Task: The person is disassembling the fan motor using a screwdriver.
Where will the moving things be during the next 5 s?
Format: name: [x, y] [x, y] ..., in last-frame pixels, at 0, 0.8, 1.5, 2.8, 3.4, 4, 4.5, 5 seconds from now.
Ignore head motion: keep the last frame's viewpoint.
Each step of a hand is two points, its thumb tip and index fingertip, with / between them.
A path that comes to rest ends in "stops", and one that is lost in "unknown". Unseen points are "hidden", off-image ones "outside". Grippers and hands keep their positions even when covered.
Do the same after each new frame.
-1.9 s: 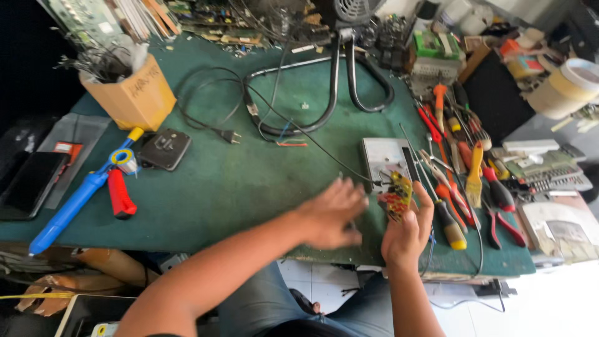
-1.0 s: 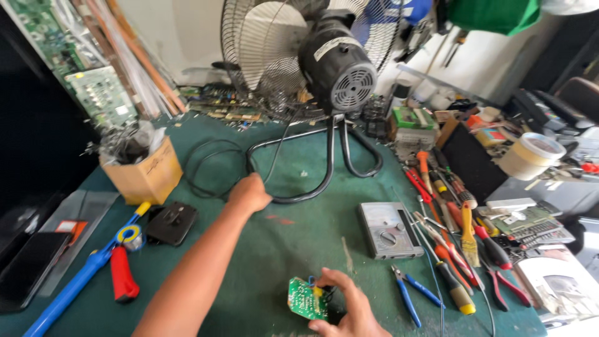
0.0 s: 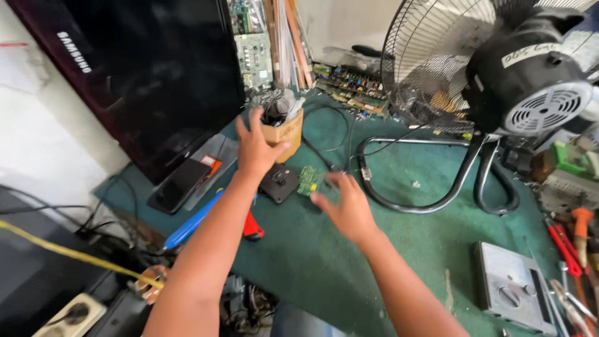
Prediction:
black metal floor fan: [515, 84] [515, 84] [515, 84] [520, 103] [535, 137] [534, 134] [529, 136] [512, 131]
gray analog multimeter: [517, 288] [517, 288] [517, 288] [528, 263] [542, 316] outside outside outside
round wire front fan grille: [412, 61] [412, 61] hidden [407, 37] hidden hidden hidden [375, 92]
black fan grille rim ring: hidden hidden hidden [351, 59] hidden hidden hidden [349, 96]
beige three-blade fan propeller: [468, 51] [468, 51] hidden [484, 43] hidden hidden hidden [449, 100]
small cardboard box of parts: [281, 129] [263, 112] stops
left hand: [290, 151]/[260, 114] [349, 234]/[359, 226] [384, 204]/[386, 191] [388, 267]/[383, 255] [397, 266]/[390, 249] [396, 266]/[389, 252] [397, 267]/[390, 254] [399, 275]/[388, 261]
right hand: [313, 204]/[330, 184] outside outside [485, 291]/[502, 269] outside/[529, 319] outside outside outside

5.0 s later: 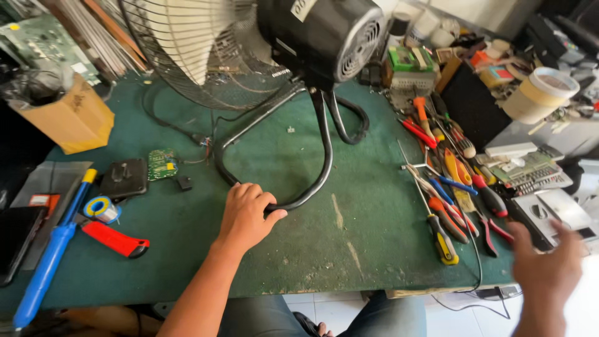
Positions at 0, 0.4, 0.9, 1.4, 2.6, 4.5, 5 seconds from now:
black metal floor fan: [309, 47] [315, 42] [320, 37] [320, 37] [314, 20] outside outside
long yellow-and-black screwdriver: [434, 225] [434, 225] [434, 225] [434, 225] [434, 225] hidden outside
round wire front fan grille: [173, 47] [178, 48] [188, 60] [188, 60] [168, 19] outside outside
black fan grille rim ring: [154, 61] [164, 64] [172, 72] [172, 72] [146, 38] outside outside
beige three-blade fan propeller: [211, 33] [209, 36] [214, 24] [214, 24] [200, 14] [307, 43] hidden
left hand: [286, 218]/[273, 211] [302, 221]/[288, 216] [291, 132]/[294, 136] [175, 173]/[183, 174] [287, 218]/[266, 202] unknown
right hand: [515, 229]/[554, 228] [392, 238]/[402, 225] [400, 232]/[402, 233] [401, 230]/[405, 232] [430, 233]/[441, 225] unknown

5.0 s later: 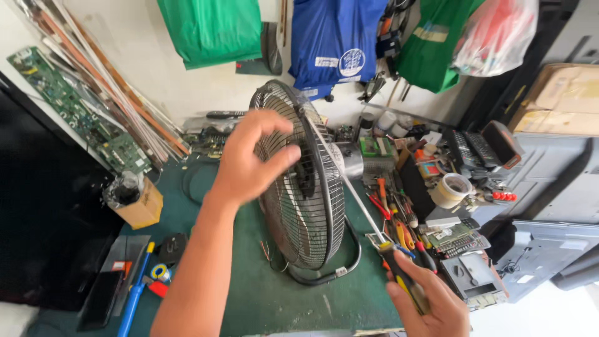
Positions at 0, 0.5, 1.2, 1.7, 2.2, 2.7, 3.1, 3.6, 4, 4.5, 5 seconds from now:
black metal floor fan: [323, 178] [323, 170] [322, 168] [326, 171] [324, 167] [325, 170] [324, 168] [323, 167] [323, 168] [326, 170] [329, 167]
long yellow-and-black screwdriver: [386, 248] [383, 235] [393, 219] [380, 232] [379, 231] [378, 232] [381, 227] [385, 225] [382, 226] [403, 226] [395, 228]
left hand: [298, 156]/[294, 145] [310, 131]/[306, 103] [309, 132]/[302, 98] [313, 137]/[302, 98] [312, 143]/[301, 105] [319, 142]/[302, 102] [320, 141]/[303, 102] [320, 143]/[303, 102] [320, 143]/[303, 103] [310, 143]/[302, 109] [309, 109]/[300, 103]
right hand: [392, 289]/[400, 261] [383, 276]/[387, 248] [404, 272]/[405, 229] [379, 243]/[361, 246] [366, 210]/[356, 229] [350, 208]/[351, 209] [345, 192]/[347, 200] [342, 182]/[344, 191] [335, 175]/[341, 186] [382, 183]/[393, 193] [386, 234]/[394, 228]

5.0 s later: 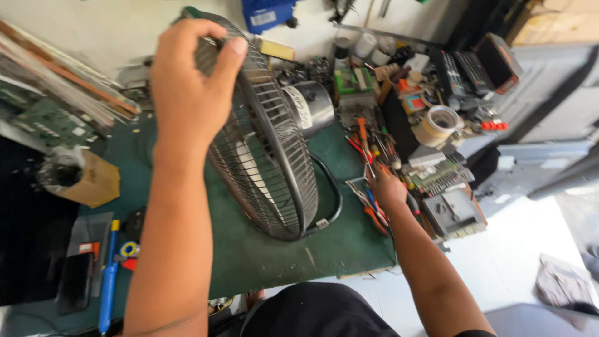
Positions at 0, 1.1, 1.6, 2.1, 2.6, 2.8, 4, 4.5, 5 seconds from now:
black metal floor fan: [285, 126] [274, 125] [267, 125] [267, 127] [270, 123] stops
long yellow-and-black screwdriver: [376, 176] [401, 218] stops
round wire front fan grille: [245, 154] [204, 175] [196, 180] [188, 170] [176, 149] [155, 156] [143, 221] [137, 250] [137, 250]
black fan grille rim ring: [271, 136] [248, 139] [246, 140] [215, 146] [197, 152] [191, 144] [174, 202] [184, 219] [189, 220]
beige three-blade fan propeller: hidden [244, 160] [243, 165] [239, 156] [235, 146] [234, 140] [234, 123] [236, 128] [237, 133]
left hand: [236, 50]/[223, 42] [205, 44]/[216, 29] [216, 40]/[183, 22] [177, 56]/[176, 38] [184, 110]/[179, 87] [213, 105]/[187, 84] [144, 197]/[125, 169] [155, 232]/[142, 226] [174, 244]/[151, 236]
right hand: [368, 182]/[376, 174] [268, 163]/[280, 108] [267, 163]/[278, 108] [262, 165]/[275, 109] [270, 153]/[279, 104] [271, 155]/[280, 106] [296, 149]/[297, 109] [300, 150]/[299, 118] [332, 173]/[333, 148]

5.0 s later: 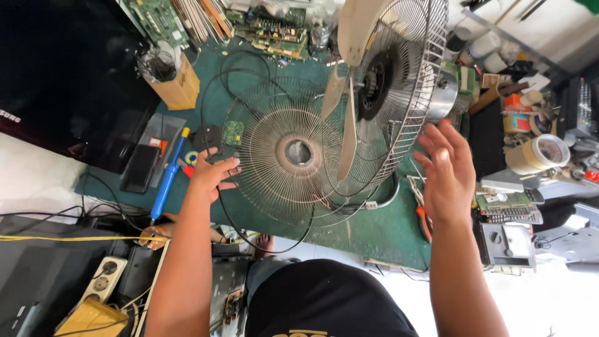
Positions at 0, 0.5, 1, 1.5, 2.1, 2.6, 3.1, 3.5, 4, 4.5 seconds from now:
black metal floor fan: [388, 86] [388, 86] [388, 86] [388, 86] [388, 86] [388, 86] [388, 86] [388, 86] [393, 95] [401, 101]
round wire front fan grille: [298, 152] [298, 152] [261, 167] [245, 162] [231, 153] [211, 78] [222, 73] [234, 86] stops
black fan grille rim ring: [257, 154] [238, 160] [231, 174] [236, 170] [226, 152] [212, 80] [221, 71] [230, 80] stops
beige three-blade fan propeller: [349, 80] [349, 80] [349, 80] [349, 80] [349, 80] [349, 80] [349, 80] [349, 80] [350, 87] [352, 93]
left hand: [240, 170]/[219, 156] [201, 185]/[178, 160] [158, 186]/[158, 179] [186, 208]/[153, 184] [163, 205]/[124, 167] [136, 99]/[110, 56] [159, 62]/[148, 39] [162, 78]/[149, 52] [213, 111]/[214, 88] [305, 201]/[306, 188]
right hand: [444, 159]/[447, 135] [354, 245]/[355, 245] [331, 231]/[330, 225] [311, 229]/[311, 225] [296, 216]/[296, 212] [262, 168]/[267, 160] [256, 145]/[262, 144] [263, 174]/[272, 175] [330, 215]/[342, 205] [345, 215]/[347, 220]

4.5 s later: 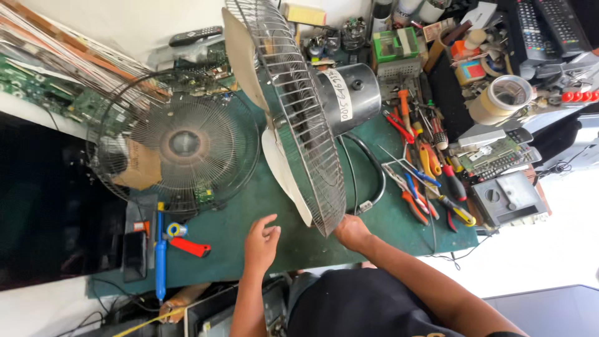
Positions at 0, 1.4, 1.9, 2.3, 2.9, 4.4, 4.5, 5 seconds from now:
black metal floor fan: [323, 108] [334, 151] [314, 164] [306, 156] [298, 147] stops
beige three-blade fan propeller: [269, 122] [295, 186] [298, 224] [303, 210] [294, 209] [300, 210] [301, 211] [304, 203]
left hand: [278, 230]/[275, 217] [311, 233]/[301, 226] [317, 254]/[309, 255] [312, 252]/[303, 239] [244, 254]/[213, 245] [283, 225]/[264, 212] [285, 223]/[275, 220] [311, 213]/[298, 206]
right hand: [327, 225]/[331, 229] [353, 251]/[358, 243] [377, 238]/[370, 240] [371, 235]/[376, 220] [387, 239]/[386, 226] [454, 225]/[458, 212] [457, 229]/[460, 214] unknown

